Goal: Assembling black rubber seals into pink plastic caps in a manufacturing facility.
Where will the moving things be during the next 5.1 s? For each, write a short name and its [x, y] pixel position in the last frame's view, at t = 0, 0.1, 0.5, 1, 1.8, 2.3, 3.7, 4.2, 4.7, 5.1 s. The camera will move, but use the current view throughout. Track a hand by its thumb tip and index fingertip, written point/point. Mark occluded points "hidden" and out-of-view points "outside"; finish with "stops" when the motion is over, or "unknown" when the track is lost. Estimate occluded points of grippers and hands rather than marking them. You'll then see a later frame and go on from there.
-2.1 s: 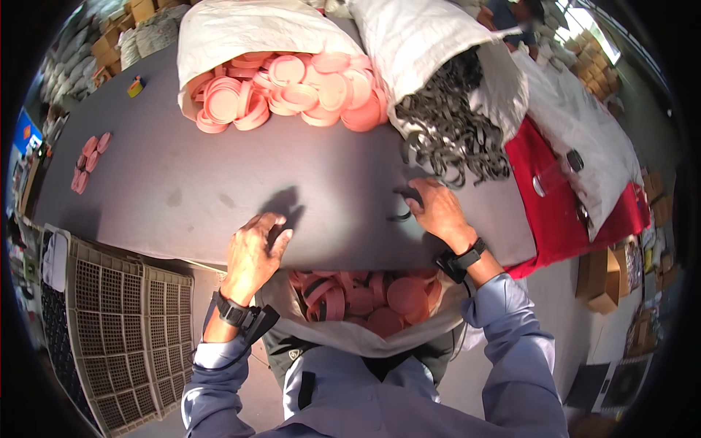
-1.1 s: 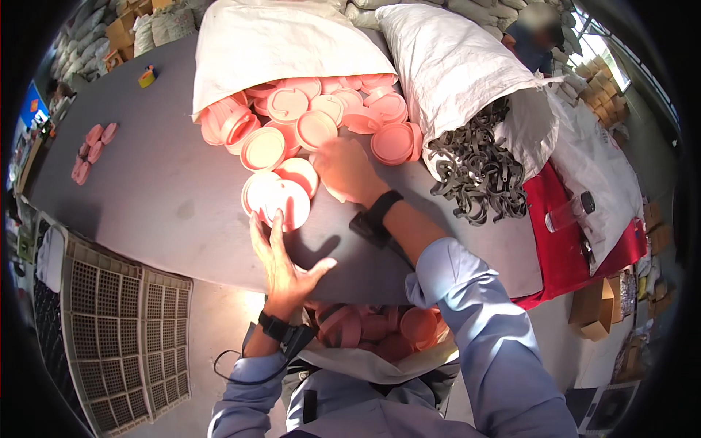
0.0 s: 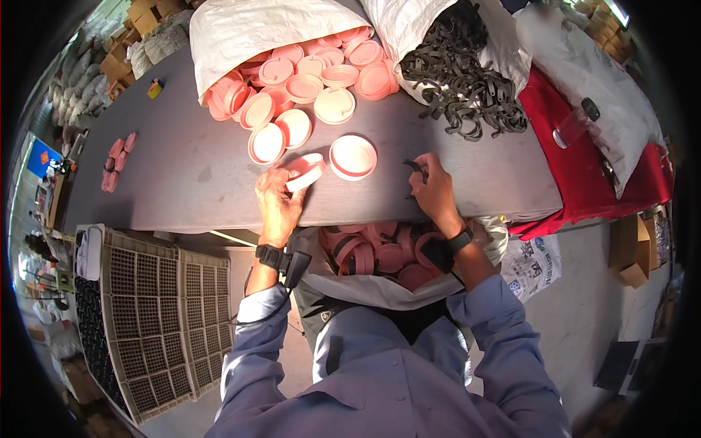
pink plastic cap: [305, 172] [315, 181] [354, 230] [362, 229] [357, 233] [360, 227] [400, 240] hidden hidden hidden
curved black rubber strip: [416, 171] [413, 178] [374, 208] [382, 209] [374, 231] [368, 245] [398, 240] hidden hidden hidden
left hand: [301, 188]/[298, 174] [315, 189]/[309, 182] [352, 226]/[352, 204] [356, 218]/[354, 199] [349, 211]/[357, 205] [349, 211]/[352, 203] [396, 267]/[375, 231] [385, 337]/[382, 332] [352, 186]/[335, 142] [353, 164]/[347, 154]
right hand: [417, 171]/[415, 164] [411, 178]/[406, 168] [386, 203]/[376, 192] [393, 206]/[385, 190] [382, 229]/[378, 206] [374, 249]/[373, 243] [401, 263]/[402, 230] [401, 297]/[382, 279] [442, 156]/[451, 132] [464, 153]/[464, 143]

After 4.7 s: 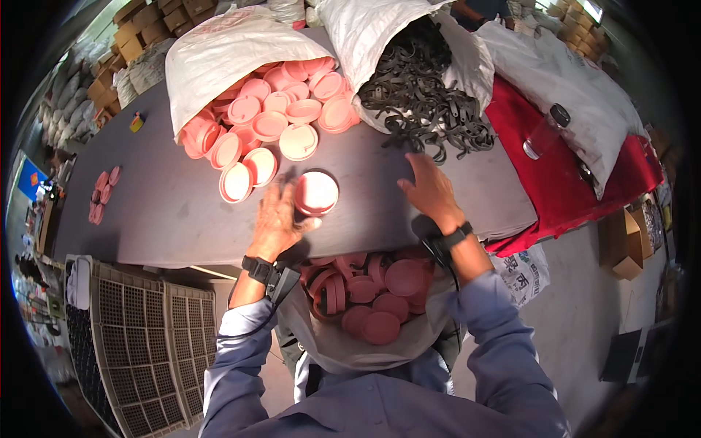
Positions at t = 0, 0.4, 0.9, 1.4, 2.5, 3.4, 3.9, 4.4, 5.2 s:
pink plastic cap: [315, 193] [306, 190] [320, 229] [331, 254] [330, 260] [355, 299] [352, 292] hidden hidden
pink plastic cap: [235, 182] [235, 182] [235, 182] [235, 182] [235, 182] [235, 182] [235, 182] [235, 177] [321, 234]
curved black rubber strip: hidden [422, 165] [353, 211] [338, 231] [337, 274] [360, 296] [352, 294] hidden hidden
curved black rubber strip: hidden hidden [422, 176] [422, 176] [422, 176] [422, 176] [422, 176] [423, 181] [357, 233]
left hand: [315, 222]/[295, 181] [314, 201]/[309, 191] [294, 211]/[315, 212] [325, 245]/[317, 216] [316, 244]/[319, 237] [343, 288]/[353, 278] [324, 270]/[318, 257] [242, 190]/[225, 178] [314, 238]/[311, 215]
right hand: [403, 184]/[411, 160] [426, 179]/[425, 169] [359, 218]/[349, 203] [346, 237]/[338, 214] [347, 274]/[346, 269] [362, 307]/[366, 292] [387, 264]/[387, 238] [426, 174]/[427, 163] [358, 220]/[354, 224]

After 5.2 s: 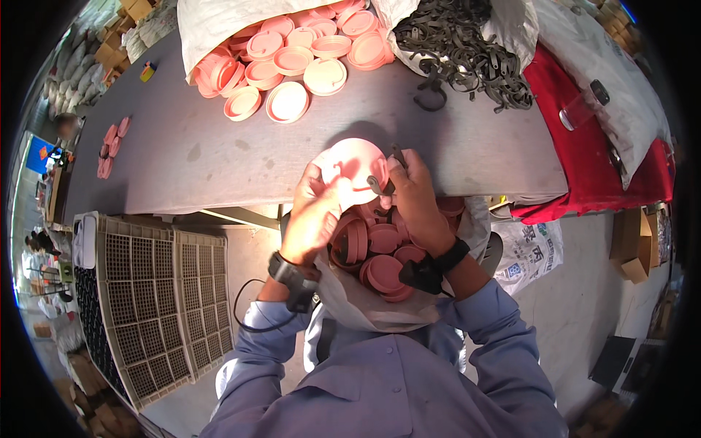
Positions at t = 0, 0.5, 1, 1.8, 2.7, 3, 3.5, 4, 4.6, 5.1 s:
pink plastic cap: [350, 172] [353, 213] [353, 223] [355, 207] [376, 240] [373, 247] [373, 247] [373, 247] [373, 247] hidden
pink plastic cap: [287, 102] [287, 102] [287, 102] [287, 102] [287, 102] [289, 100] [302, 129] [354, 182] [354, 210] [358, 222]
curved black rubber strip: [389, 175] [357, 188] [365, 197] [365, 224] [371, 240] [363, 249] [363, 249] [363, 249] [363, 249] hidden
curved black rubber strip: [430, 97] [430, 97] [430, 97] [430, 97] [430, 97] [430, 97] [439, 129] [391, 175] [370, 192] [371, 202]
left hand: [342, 175]/[339, 150] [358, 204]/[355, 174] [352, 198]/[358, 190] [344, 188]/[350, 183] [360, 239]/[370, 203] [309, 133]/[289, 104] [302, 132]/[298, 121] [356, 188]/[337, 165] [358, 197]/[351, 181] [359, 207]/[370, 192]
right hand: [391, 161]/[386, 165] [364, 205]/[367, 181] [375, 208]/[366, 185] [375, 225]/[377, 219] [389, 261]/[377, 229] [441, 131]/[442, 104] [436, 143]/[434, 125] [385, 172]/[374, 166] [379, 205]/[367, 173] [381, 217]/[368, 184]

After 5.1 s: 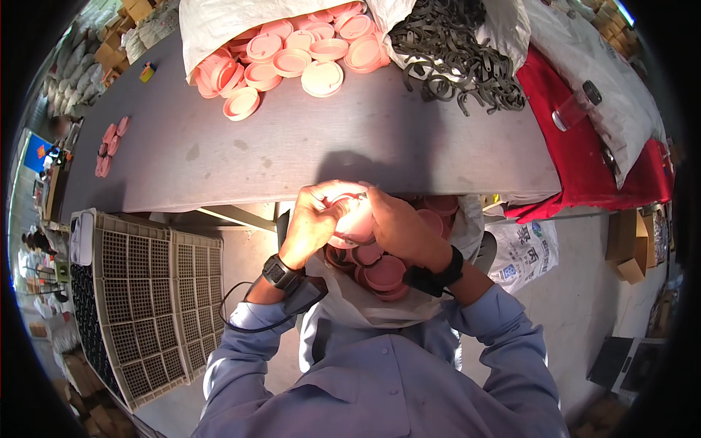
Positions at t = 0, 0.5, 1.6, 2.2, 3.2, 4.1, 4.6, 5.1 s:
pink plastic cap: [353, 219] [338, 198] [359, 223] [360, 246] stops
pink plastic cap: [329, 49] [329, 49] [329, 49] [329, 49] [319, 151] [336, 181] stops
curved black rubber strip: [365, 199] [362, 211] [350, 229] [352, 246] stops
curved black rubber strip: hidden hidden hidden hidden hidden [359, 159] [357, 169] [356, 188]
left hand: [354, 204]/[364, 190] [336, 175]/[342, 163] [357, 234]/[358, 200] [333, 120]/[319, 90] [319, 150]/[303, 133] [337, 173]/[334, 148] [331, 166]/[328, 151] [329, 164]/[333, 148]
right hand: [375, 214]/[362, 182] [368, 221]/[359, 212] [364, 251]/[359, 215] [432, 100]/[442, 65] [382, 113]/[378, 102] [378, 169]/[360, 145] [364, 193]/[359, 157] [363, 196]/[351, 170]

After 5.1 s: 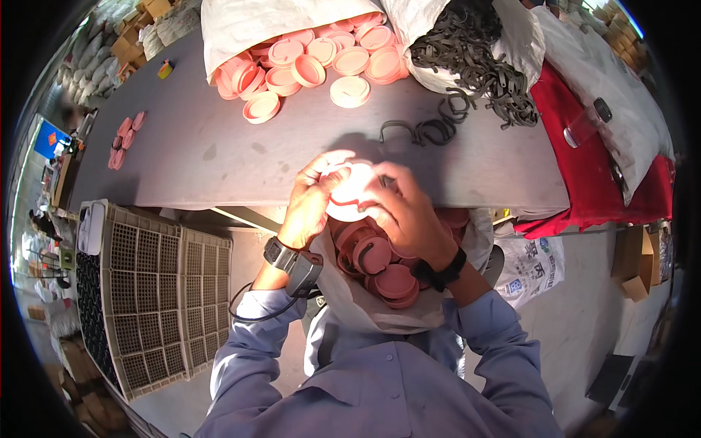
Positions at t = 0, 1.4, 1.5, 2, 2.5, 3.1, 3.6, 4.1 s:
pink plastic cap: [350, 191] [377, 242] [372, 258] stops
pink plastic cap: [349, 91] [349, 91] [349, 91] [348, 91] [369, 130] [368, 165] [361, 175] [360, 172]
curved black rubber strip: [372, 197] [372, 240] [364, 258] stops
curved black rubber strip: [396, 128] [396, 128] [396, 128] [378, 132] [398, 96] [391, 145] [383, 162] [369, 192]
left hand: [347, 172]/[352, 156] [364, 228]/[370, 205] [373, 225]/[367, 207] [352, 100]/[321, 97] [374, 123]/[372, 93] [373, 154]/[380, 133] [361, 155]/[371, 146] [356, 151]/[362, 143]
right hand: [379, 204]/[370, 179] [384, 261]/[377, 227] [400, 226]/[391, 202] [388, 132]/[385, 129] [411, 108]/[407, 92] [401, 160]/[394, 135] [386, 177]/[384, 153] [379, 196]/[377, 185]

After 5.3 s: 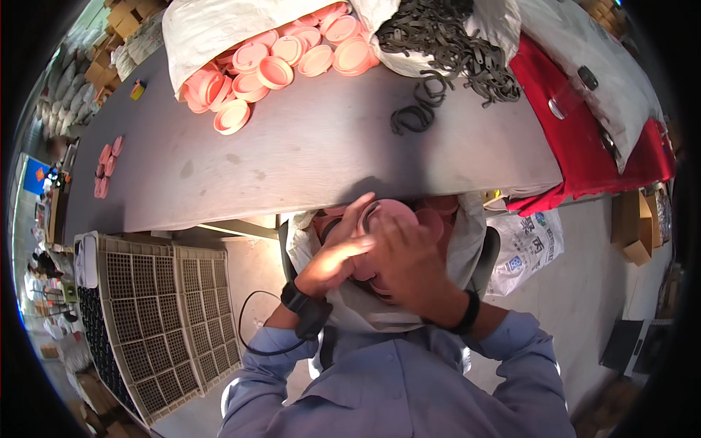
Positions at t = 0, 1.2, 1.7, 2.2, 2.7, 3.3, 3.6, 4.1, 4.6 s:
pink plastic cap: [389, 222] [400, 239] [400, 239] [400, 239] [400, 239] hidden hidden hidden hidden
pink plastic cap: [231, 116] [294, 160] [359, 178] [353, 192] [356, 203] [351, 221] [349, 213] [355, 208] [366, 248]
curved black rubber strip: [369, 216] [390, 237] [390, 237] [390, 237] [390, 237] hidden hidden hidden hidden
curved black rubber strip: [414, 118] [446, 133] [398, 174] [391, 174] [370, 182] [369, 199] [372, 206] [360, 224] [378, 248]
left hand: [363, 237]/[367, 194] [297, 152]/[295, 141] [358, 182]/[352, 151] [341, 180]/[341, 157] [354, 188]/[362, 172] [351, 200]/[363, 192] [346, 187]/[356, 183] [347, 178]/[357, 171] [365, 233]/[359, 212]
right hand: [384, 256]/[381, 219] [449, 119]/[448, 114] [380, 175]/[380, 184] [395, 165]/[389, 147] [378, 192]/[375, 167] [374, 224]/[376, 184] [369, 220]/[374, 182] [375, 229]/[372, 222] [382, 240]/[376, 219]

